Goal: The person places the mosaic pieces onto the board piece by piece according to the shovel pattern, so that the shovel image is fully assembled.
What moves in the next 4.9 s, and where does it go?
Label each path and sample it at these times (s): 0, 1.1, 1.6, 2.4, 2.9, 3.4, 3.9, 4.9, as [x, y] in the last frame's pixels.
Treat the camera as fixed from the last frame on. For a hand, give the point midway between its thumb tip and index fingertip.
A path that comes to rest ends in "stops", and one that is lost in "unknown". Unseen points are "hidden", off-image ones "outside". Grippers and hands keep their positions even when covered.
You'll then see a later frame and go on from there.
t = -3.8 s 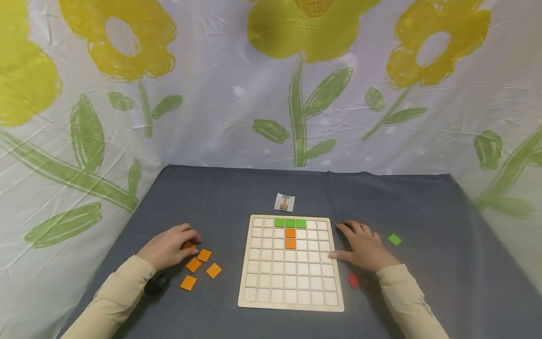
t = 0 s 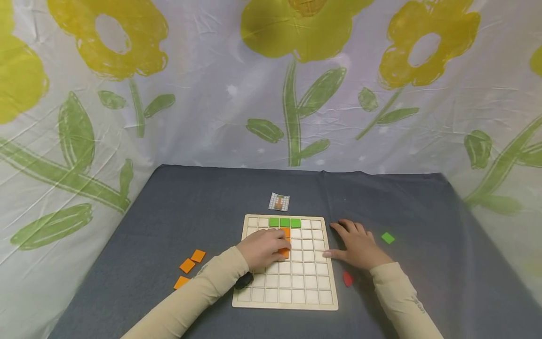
orange square tile: [187, 266] [187, 266] [187, 266] [187, 266] [187, 264] [186, 263] [203, 251] [265, 256]
left hand: [282, 254] [274, 251] [235, 251] [194, 258] [192, 261] [191, 259] [206, 252] [263, 257]

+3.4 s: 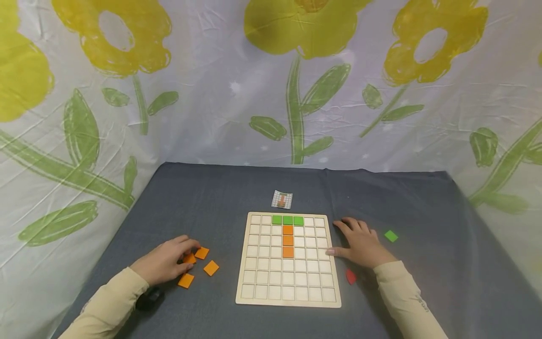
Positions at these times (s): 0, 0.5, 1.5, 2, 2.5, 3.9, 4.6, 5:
orange square tile: [190, 260] [207, 248] [269, 253] [274, 261] stops
left hand: [195, 256] [210, 249] [267, 254] [274, 261] [275, 265] [208, 245] [202, 254] [204, 252]

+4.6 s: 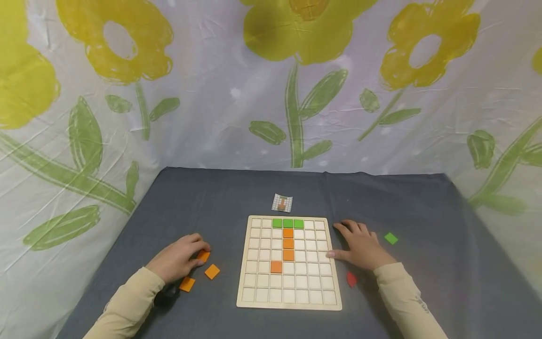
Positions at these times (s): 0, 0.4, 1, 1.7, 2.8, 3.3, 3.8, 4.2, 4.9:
orange square tile: [203, 256] [206, 255] [230, 248] [259, 248] [287, 266] stops
left hand: [203, 257] [205, 255] [230, 248] [257, 249] [283, 269] [284, 268] [285, 268] [285, 268] [282, 261]

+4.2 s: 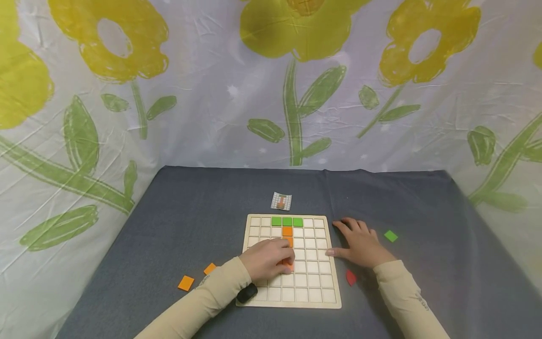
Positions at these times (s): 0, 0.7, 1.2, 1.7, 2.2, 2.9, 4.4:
orange square tile: [210, 268] [210, 268] [210, 268] [210, 268] [211, 268] [218, 257] [291, 258]
left hand: [284, 267] [281, 260] [242, 253] [208, 265] [211, 270] [219, 256] [289, 258]

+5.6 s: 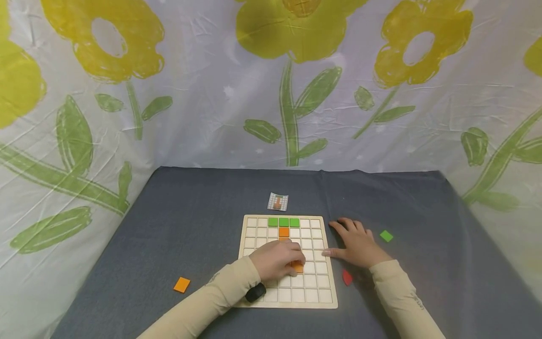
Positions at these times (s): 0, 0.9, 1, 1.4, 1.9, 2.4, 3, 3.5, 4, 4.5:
orange square tile: [181, 284] [181, 284] [181, 284] [181, 284] [181, 284] [181, 284] [182, 284] [191, 272] [229, 257] [264, 264]
left hand: [293, 268] [294, 269] [294, 269] [277, 259] [220, 265] [198, 280] [188, 282] [197, 271] [231, 258] [265, 264]

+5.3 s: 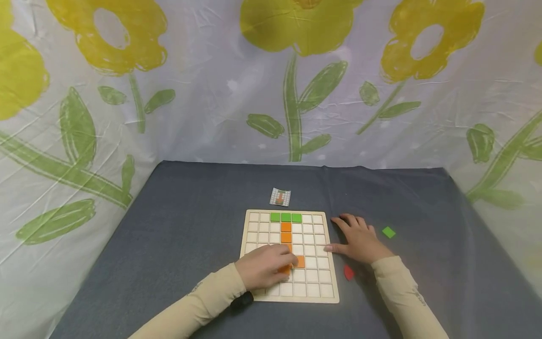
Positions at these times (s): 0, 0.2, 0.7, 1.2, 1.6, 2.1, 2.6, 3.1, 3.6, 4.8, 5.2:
green square tile: [389, 232] [389, 232] [389, 232] [389, 232] [389, 232] [389, 232] [389, 232] [389, 232] [387, 230] [319, 239] [289, 254]
left hand: [286, 271] [287, 271] [290, 274] [290, 275] [279, 254] [247, 231] [243, 236] stops
right hand: [321, 231] [321, 232] [321, 232] [321, 231] [321, 232] [320, 232] [339, 221] [379, 226] [379, 232] [313, 240] [286, 256]

